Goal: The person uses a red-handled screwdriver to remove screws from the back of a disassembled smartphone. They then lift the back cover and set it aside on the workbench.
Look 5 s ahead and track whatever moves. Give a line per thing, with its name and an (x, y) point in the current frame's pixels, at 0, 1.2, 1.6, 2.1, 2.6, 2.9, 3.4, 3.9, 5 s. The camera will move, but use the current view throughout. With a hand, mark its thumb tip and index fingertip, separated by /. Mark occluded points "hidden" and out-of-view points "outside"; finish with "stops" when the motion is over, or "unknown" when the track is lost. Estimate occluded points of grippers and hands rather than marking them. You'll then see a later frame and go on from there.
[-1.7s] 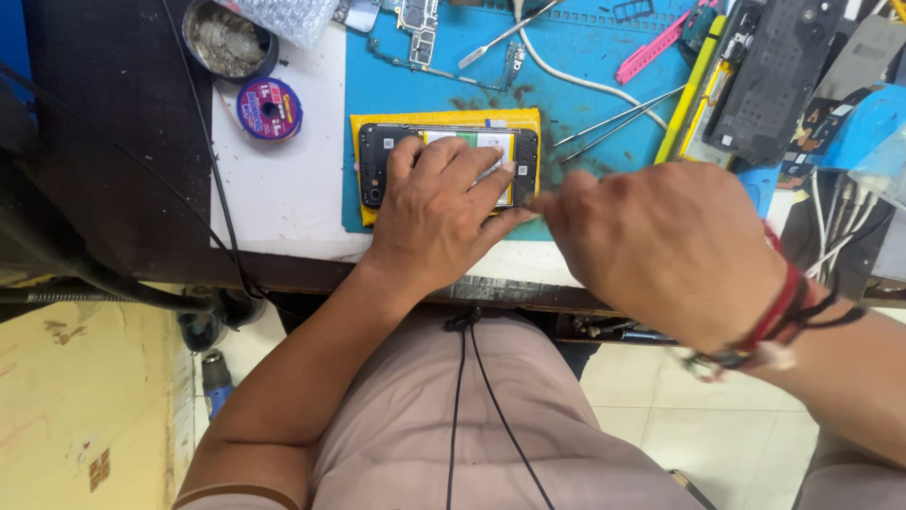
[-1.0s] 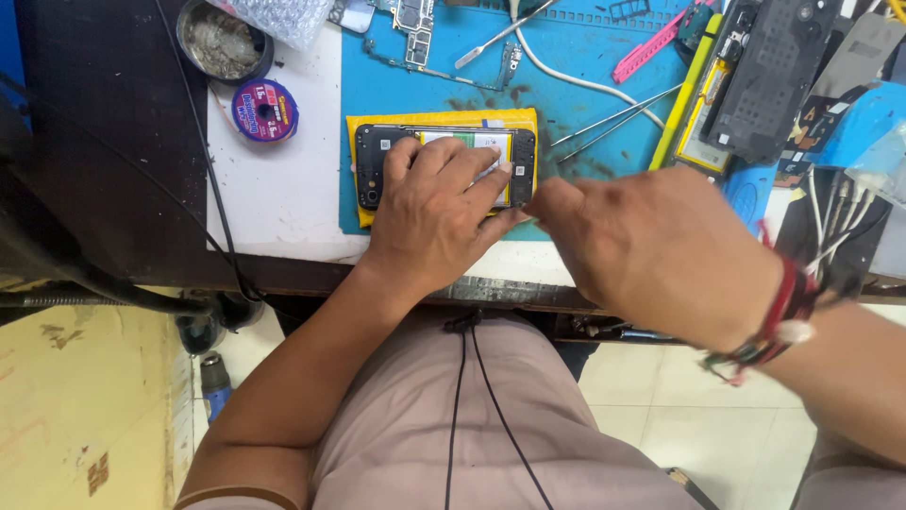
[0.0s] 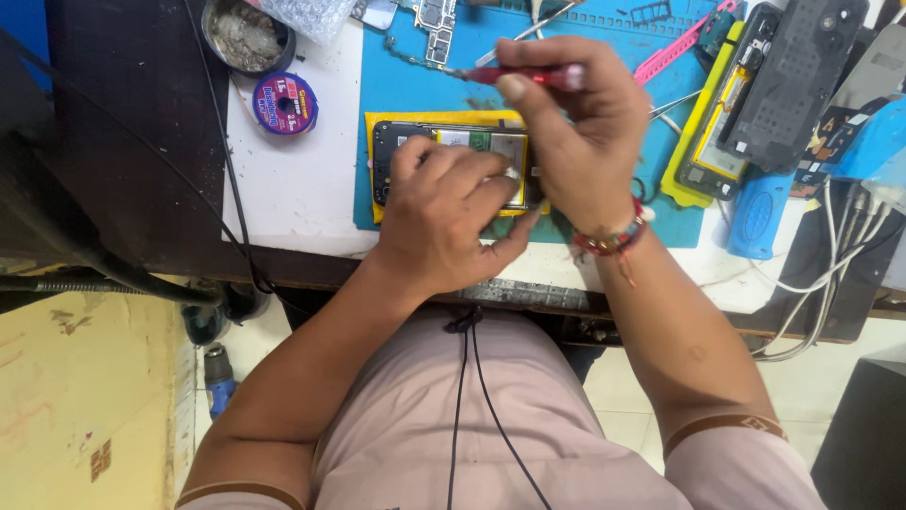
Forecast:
red-handled screwdriver: (521, 75) (582, 175) (627, 175) (611, 158) (613, 147) (600, 157) (598, 152) (595, 155) (550, 74)
left hand: (531, 218)/(508, 193) (505, 184)/(505, 169) (539, 225)/(528, 168) (539, 219)/(528, 172) stops
right hand: (518, 84)/(530, 55) (571, 184)/(618, 141) (620, 180)/(664, 131) (605, 156)/(634, 117) (584, 154)/(642, 149) (574, 181)/(597, 158) (575, 166)/(633, 158) (575, 158)/(635, 161) (532, 72)/(553, 61)

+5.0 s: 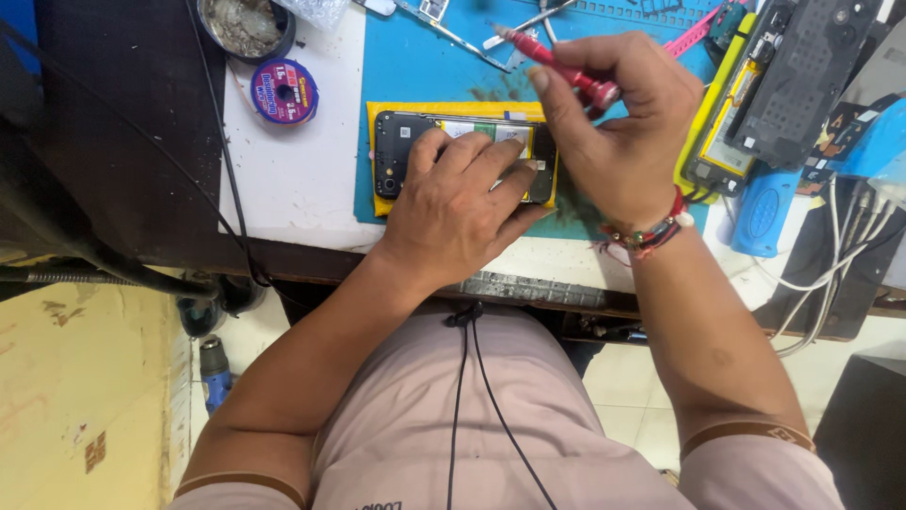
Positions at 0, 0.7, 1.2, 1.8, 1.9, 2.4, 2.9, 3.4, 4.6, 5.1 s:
black smartphone with exposed battery: (464, 157) (471, 197) (482, 180) (475, 214) (483, 225) (489, 241) (494, 248) stops
red-handled screwdriver: (558, 65) (549, 220) (568, 231) (577, 276) (603, 250) (597, 228) (600, 234) (600, 237) (599, 239) (606, 233)
left hand: (542, 213)/(527, 169) (485, 246)/(481, 173) (452, 192)/(398, 100) (478, 198)/(492, 173) (485, 203)/(498, 178) (494, 221)/(506, 197) (500, 226)/(514, 205) (507, 225)/(520, 206) (503, 227)/(514, 207) (506, 225)/(516, 199)
right hand: (539, 63)/(561, 52) (519, 231)/(534, 183) (553, 216)/(545, 186) (539, 280)/(536, 260) (548, 261)/(539, 247) (541, 255)/(535, 254) (544, 258)/(539, 258) (545, 259)/(541, 257) (545, 260)/(541, 256) (550, 255)/(543, 249)

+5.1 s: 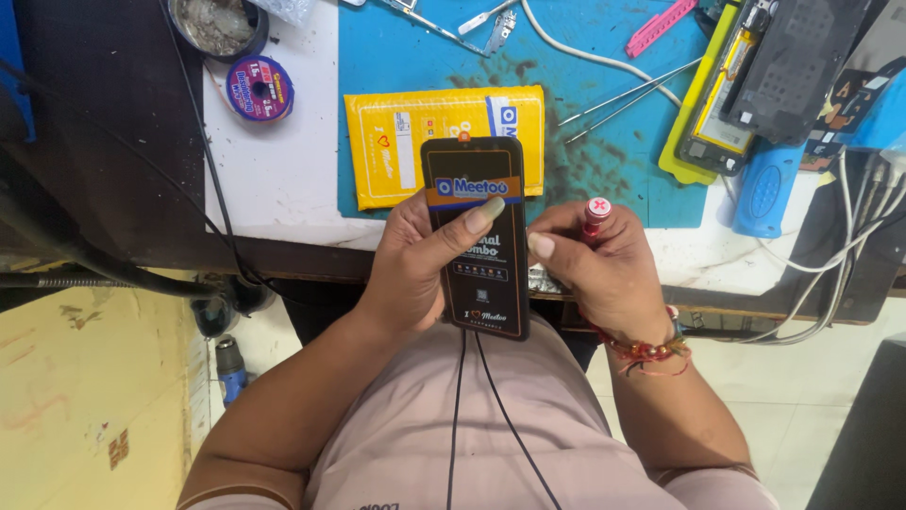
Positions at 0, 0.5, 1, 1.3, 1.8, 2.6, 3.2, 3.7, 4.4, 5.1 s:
black smartphone with exposed battery: (476, 237) (471, 156) (456, 156) stops
red-handled screwdriver: (595, 218) (503, 233) (418, 84) (376, 101) (515, 133) (558, 148) (581, 151) (588, 154) (579, 153) (564, 147)
left hand: (484, 215)/(494, 187) (307, 218)/(282, 161) (269, 227)/(252, 187) (303, 209)/(248, 181) (423, 181)/(407, 160) (462, 183)/(457, 168) (482, 184)/(480, 165) (492, 184)/(485, 163) (516, 204)/(495, 156) (514, 201)/(495, 155)
right hand: (536, 243)/(529, 238) (484, 215)/(486, 192) (382, 115)/(400, 36) (360, 113)/(362, 67) (529, 138)/(575, 85) (567, 159)/(627, 116) (589, 160)/(656, 117) (591, 161)/(659, 116) (574, 157)/(593, 118) (554, 161)/(596, 144)

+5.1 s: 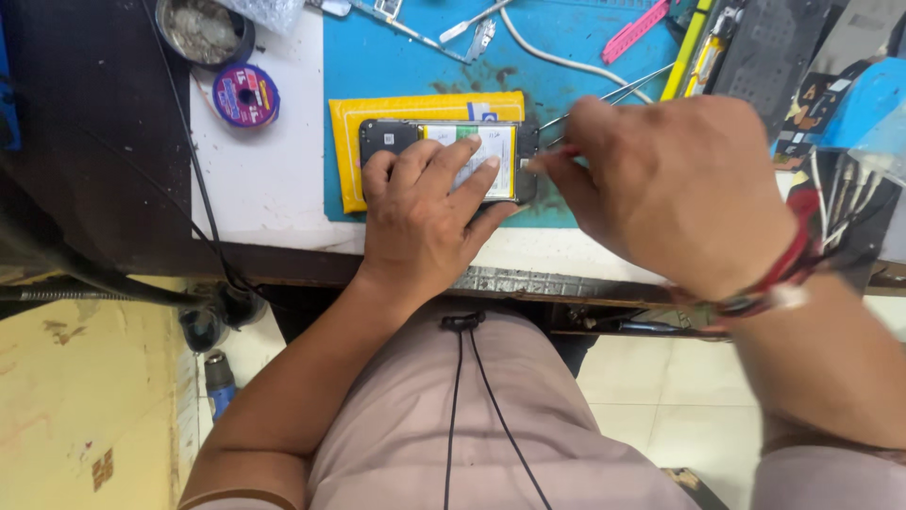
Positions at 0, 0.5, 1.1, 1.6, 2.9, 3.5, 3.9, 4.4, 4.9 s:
red-handled screwdriver: (558, 154) (548, 164) (556, 158) (548, 163) outside hidden hidden hidden hidden
left hand: (511, 208)/(492, 163) (511, 210)/(491, 168) (512, 211)/(492, 166) (515, 212)/(495, 171) (509, 215)/(494, 169) (518, 221)/(501, 190) (507, 221)/(507, 205) (511, 224)/(503, 212) (509, 222)/(502, 210)
right hand: (548, 168)/(588, 150) (542, 175)/(600, 158) (548, 168)/(590, 159) (548, 181)/(604, 164) (562, 170)/(588, 137) (701, 134)/(765, 96) (509, 169)/(511, 144) outside outside

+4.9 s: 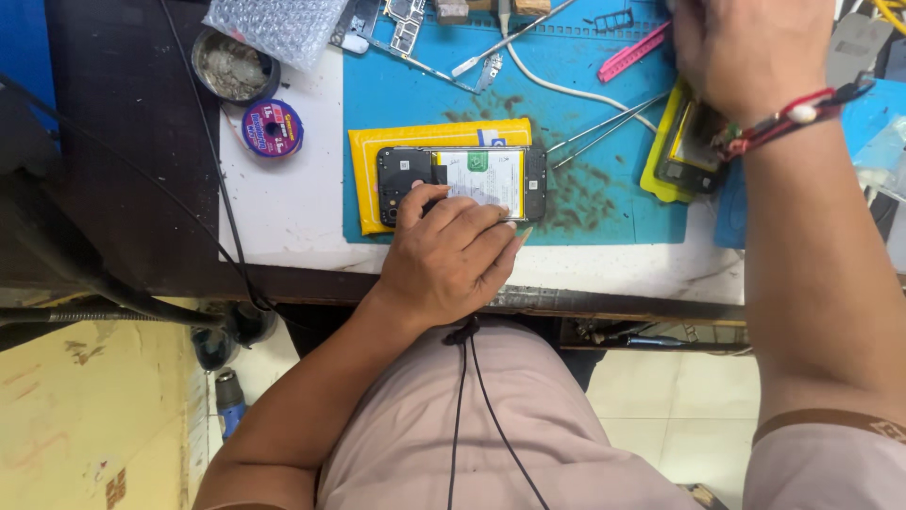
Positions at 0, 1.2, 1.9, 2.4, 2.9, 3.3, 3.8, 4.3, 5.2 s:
dark grey phone back cover: hidden (573, 87) (522, 107) hidden hidden hidden hidden hidden hidden
right hand: (695, 12)/(694, 5) (557, 169)/(531, 144) (531, 116)/(502, 97) unknown

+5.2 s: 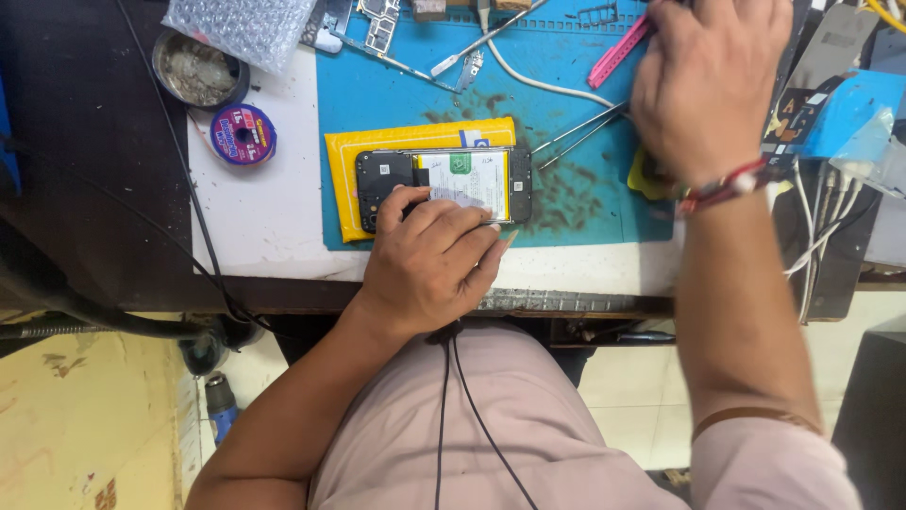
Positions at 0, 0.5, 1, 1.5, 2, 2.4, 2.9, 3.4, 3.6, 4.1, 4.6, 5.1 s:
red-handled screwdriver: hidden hidden hidden hidden hidden (607, 102) (566, 184) (561, 203) (554, 212) (549, 222) (560, 216) (562, 212)
left hand: (501, 244)/(492, 232) (502, 242)/(493, 233) (501, 241)/(493, 232) (500, 242)/(492, 233) (503, 243)/(493, 233) (491, 226)/(480, 201) (493, 219)/(477, 203) (487, 220)/(482, 210) stops
right hand: (675, 61)/(661, 33) (574, 68)/(568, 60) (484, 133)/(476, 125) (505, 92)/(494, 83) unknown

